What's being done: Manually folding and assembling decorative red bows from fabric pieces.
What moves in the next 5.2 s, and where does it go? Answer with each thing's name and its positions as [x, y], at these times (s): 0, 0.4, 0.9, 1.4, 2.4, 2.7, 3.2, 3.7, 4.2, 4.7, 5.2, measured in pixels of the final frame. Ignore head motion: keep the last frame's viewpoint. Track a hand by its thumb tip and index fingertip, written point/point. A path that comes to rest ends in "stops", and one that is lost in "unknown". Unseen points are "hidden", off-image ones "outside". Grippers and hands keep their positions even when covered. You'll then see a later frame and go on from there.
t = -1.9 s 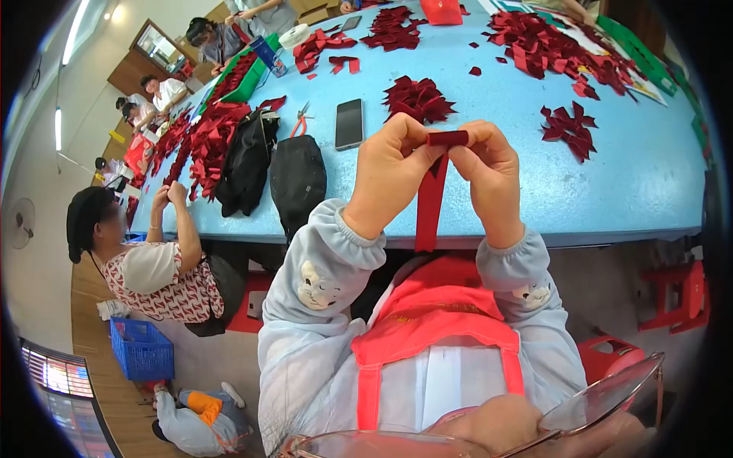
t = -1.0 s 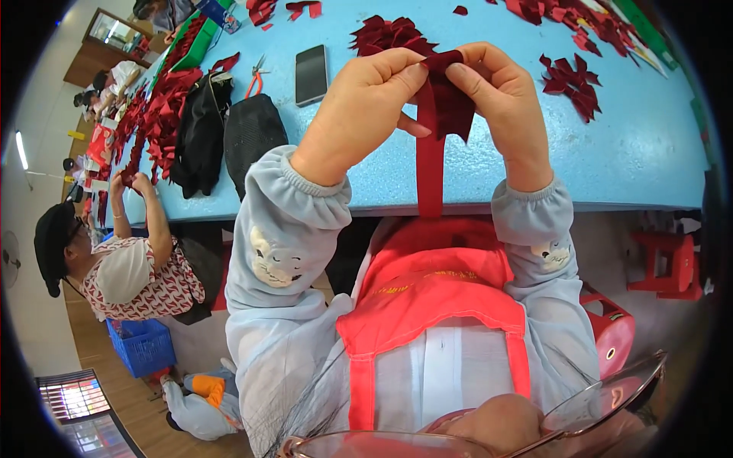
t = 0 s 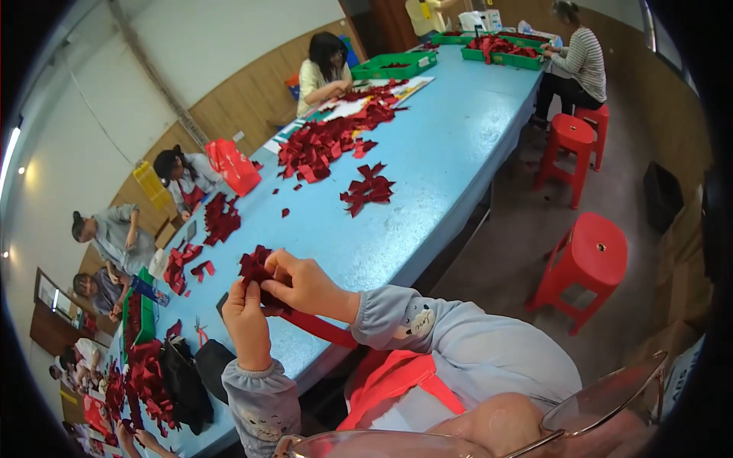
dark red velvet ribbon: [273, 300] [281, 329] [251, 357] [262, 383] [287, 397] [282, 389] [286, 383] [297, 391] [301, 392] [288, 393] [287, 353]
left hand: [254, 283]/[264, 277] [252, 316]/[263, 306] [213, 365]/[220, 349] [233, 390]/[237, 376] [267, 393]/[271, 381] [263, 392]/[267, 381] [257, 389]/[264, 380] [273, 399]/[277, 386] [293, 398]/[290, 389] [277, 394]/[278, 389] [276, 352]/[278, 353]
right hand: [272, 285]/[276, 271] [302, 332]/[271, 307] [279, 358]/[265, 358] [273, 373]/[262, 372] [268, 372]/[259, 376] [288, 375]/[270, 369] [314, 375]/[298, 375] [307, 376]/[298, 381] [297, 375]/[284, 380] [275, 376]/[266, 377] [278, 335]/[272, 336]

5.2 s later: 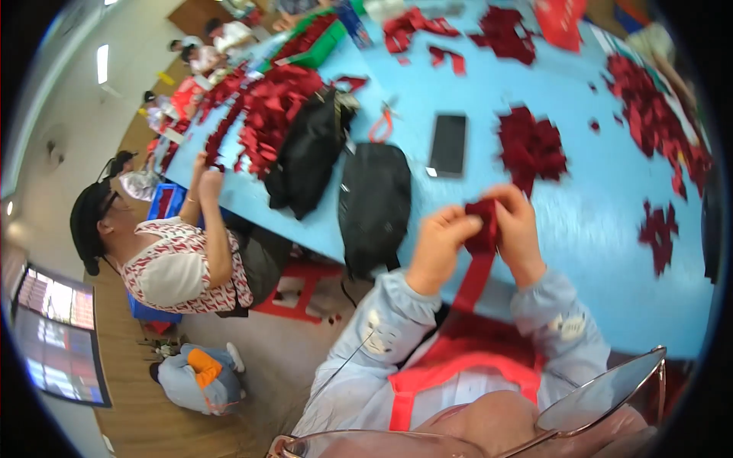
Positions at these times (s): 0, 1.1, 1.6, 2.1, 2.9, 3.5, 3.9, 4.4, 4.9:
dark red velvet ribbon: [483, 232] [498, 219] [502, 244] [505, 229] [497, 235] [487, 247] [481, 249] [470, 255] [471, 258]
left hand: [477, 219]/[478, 223] [495, 204]/[493, 209] [503, 226]/[504, 227] [500, 206]/[502, 209] [492, 211]/[494, 211] [482, 231]/[486, 228] [464, 225]/[474, 217] [463, 230]/[466, 229] [471, 240]/[470, 231]
right hand: [494, 202]/[489, 196] [512, 195]/[508, 189] [516, 211]/[513, 207] [519, 196]/[512, 184] [509, 200]/[502, 191] [494, 207]/[490, 200] [497, 217]/[491, 202] [481, 220]/[474, 213] [484, 229]/[476, 221]

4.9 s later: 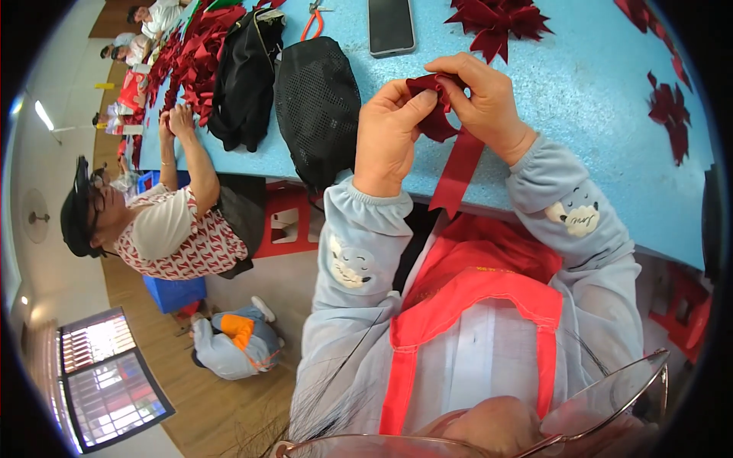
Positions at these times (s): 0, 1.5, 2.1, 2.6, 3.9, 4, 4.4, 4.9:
dark red velvet ribbon: [441, 117] [448, 108] [452, 112] [434, 122] [429, 122] [431, 119] [424, 115] [413, 87]
left hand: [433, 93]/[430, 84] [443, 101]/[433, 78] [441, 92]/[437, 80] [420, 93]/[429, 84] [417, 102]/[423, 91] [423, 104]/[430, 94] [414, 95]/[419, 86] [402, 75]/[404, 77]
right hand: [448, 77]/[432, 67] [445, 79]/[438, 86] [453, 76]/[449, 70] [445, 85]/[436, 80] [439, 95]/[431, 100] [441, 93]/[436, 103] [436, 95]/[435, 93] [432, 81]/[432, 82]

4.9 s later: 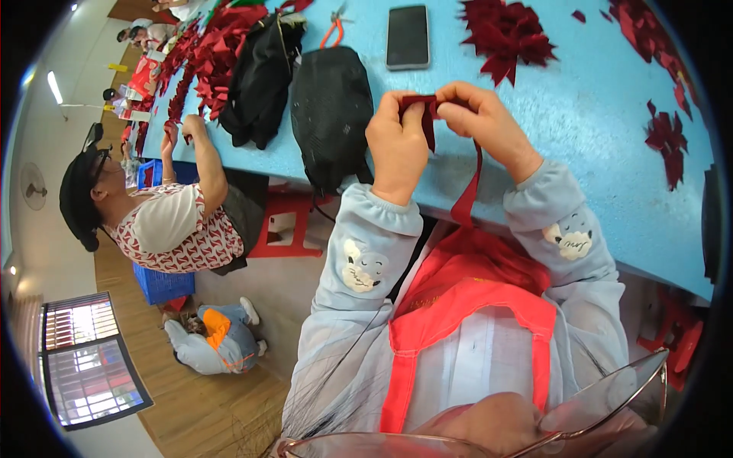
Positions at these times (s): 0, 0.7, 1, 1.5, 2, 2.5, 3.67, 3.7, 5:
dark red velvet ribbon: [427, 114] [427, 148] [482, 147] [533, 140] [522, 160] [530, 148] [540, 142] [542, 143] [555, 157]
left hand: [419, 103]/[420, 105] [415, 134]/[422, 119] [464, 121]/[470, 107] [515, 128]/[516, 117] [517, 150]/[523, 142] [523, 139]/[518, 131] [544, 129]/[542, 137] [544, 129]/[543, 137] [560, 139]/[563, 130]
right hand: [445, 111]/[445, 111] [434, 139]/[429, 130] [487, 126]/[486, 116] [553, 102]/[542, 126] [546, 153]/[541, 157] [551, 136]/[551, 131] [547, 166]/[552, 148] [546, 168]/[552, 149] [585, 161]/[592, 140]

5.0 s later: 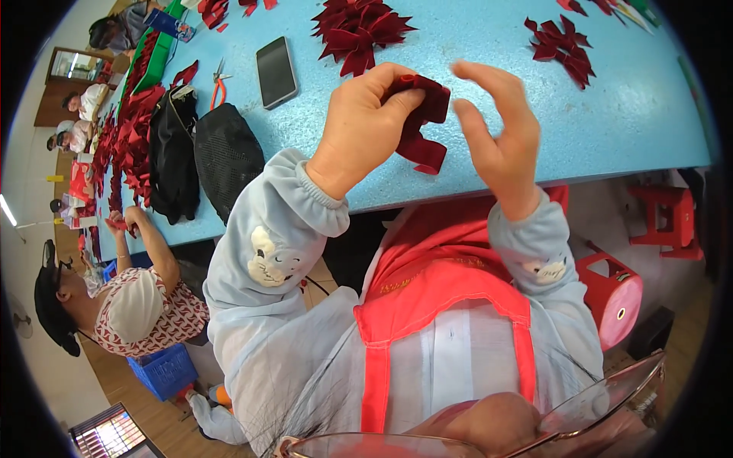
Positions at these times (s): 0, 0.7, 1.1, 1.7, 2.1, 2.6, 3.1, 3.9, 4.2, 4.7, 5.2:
dark red velvet ribbon: [426, 112] [441, 120] [432, 111] [363, 102] [344, 123] [358, 134] [331, 134] [333, 137] [338, 129] [328, 116] [338, 129]
left hand: [421, 93]/[424, 83] [430, 127]/[431, 122] [421, 136]/[428, 131] [374, 147]/[353, 109] [349, 145]/[337, 124] [347, 149]/[345, 137] [336, 161]/[326, 146] [331, 148]/[342, 152] [337, 142]/[343, 144] [329, 139]/[318, 135] [329, 134]/[340, 146]
right hand: [458, 100]/[453, 75] [455, 89]/[444, 88] [457, 68]/[445, 72] [375, 63]/[371, 66] [356, 96]/[355, 92] [356, 98]/[356, 91] [339, 113]/[337, 107] [341, 125]/[332, 132] [346, 122]/[340, 128] [341, 110]/[337, 109] [343, 116]/[337, 118]

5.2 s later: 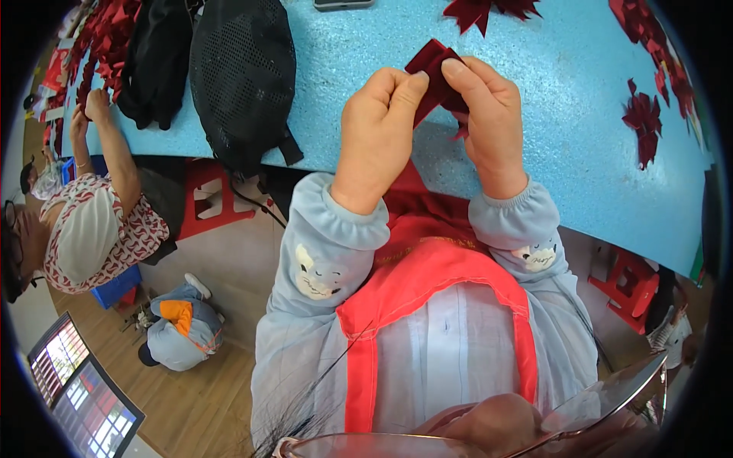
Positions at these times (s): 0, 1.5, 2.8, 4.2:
dark red velvet ribbon: [435, 80] [463, 95] [497, 140] [539, 88]
left hand: [422, 81]/[423, 100] [445, 109]/[432, 99] [522, 99]/[531, 85] [531, 118]/[528, 98]
right hand: [453, 68]/[440, 66] [481, 80]/[463, 85] [492, 165]/[485, 159] [554, 102]/[546, 80]

